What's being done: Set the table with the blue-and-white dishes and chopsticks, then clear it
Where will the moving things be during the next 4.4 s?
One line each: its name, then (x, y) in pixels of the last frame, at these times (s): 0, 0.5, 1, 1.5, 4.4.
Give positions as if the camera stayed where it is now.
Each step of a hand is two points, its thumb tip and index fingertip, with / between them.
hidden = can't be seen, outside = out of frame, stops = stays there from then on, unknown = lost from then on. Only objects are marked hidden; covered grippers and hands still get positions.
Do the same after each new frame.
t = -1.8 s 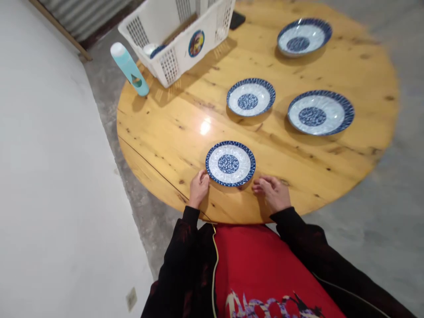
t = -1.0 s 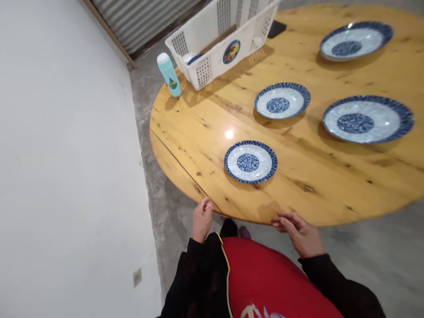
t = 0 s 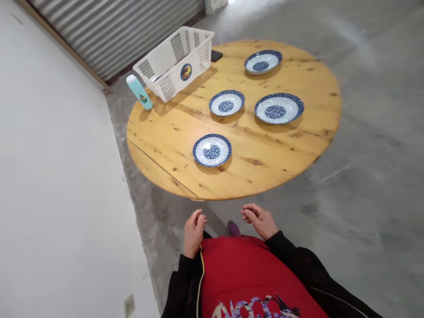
blue-and-white plate: (227, 103) (227, 103) (227, 103) (227, 103) (163, 133)
left hand: (202, 216)/(203, 212) (154, 206)/(158, 204) (164, 180)/(169, 179) (174, 164)/(177, 164) (150, 137)/(148, 141)
right hand: (242, 209)/(243, 210) (194, 203)/(197, 204) (214, 182)/(219, 185) (215, 162)/(217, 169) (168, 137)/(169, 139)

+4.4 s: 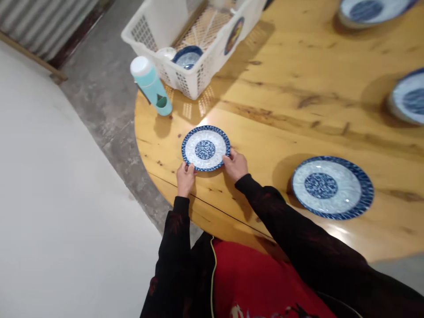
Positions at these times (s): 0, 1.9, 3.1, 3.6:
left hand: (194, 163)/(191, 170) (191, 163)/(188, 169) (231, 221)/(229, 216) (227, 232)/(230, 226)
right hand: (223, 157)/(225, 160) (216, 159)/(219, 159) (268, 227)/(255, 223) (281, 248)/(273, 238)

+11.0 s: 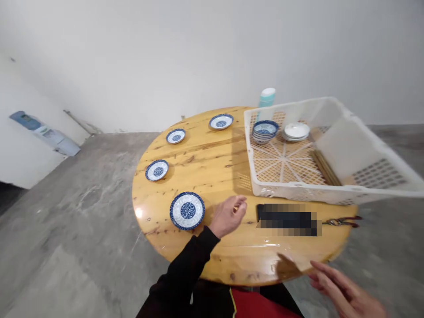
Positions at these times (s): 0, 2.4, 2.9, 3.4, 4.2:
blue-and-white bowl: (265, 129) hidden (257, 266) outside (154, 255)
stack of blue-and-white bowls: (264, 135) hidden (256, 267) outside (155, 257)

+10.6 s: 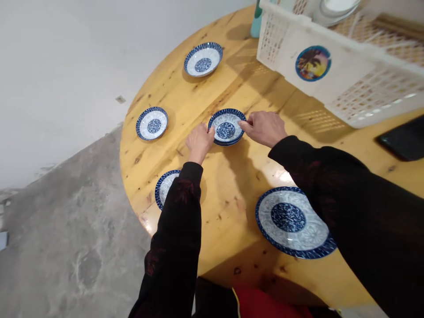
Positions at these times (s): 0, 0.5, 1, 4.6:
blue-and-white bowl: (227, 125) (257, 127) (319, 234) (263, 240)
blue-and-white bowl: hidden hidden (234, 129) (194, 190)
left hand: (212, 129)/(209, 135) (223, 123)/(220, 136) (285, 216)/(276, 224) (185, 180)/(185, 187)
right hand: (239, 124)/(247, 130) (272, 123)/(287, 128) (338, 224)/(359, 241) (216, 187)/(229, 204)

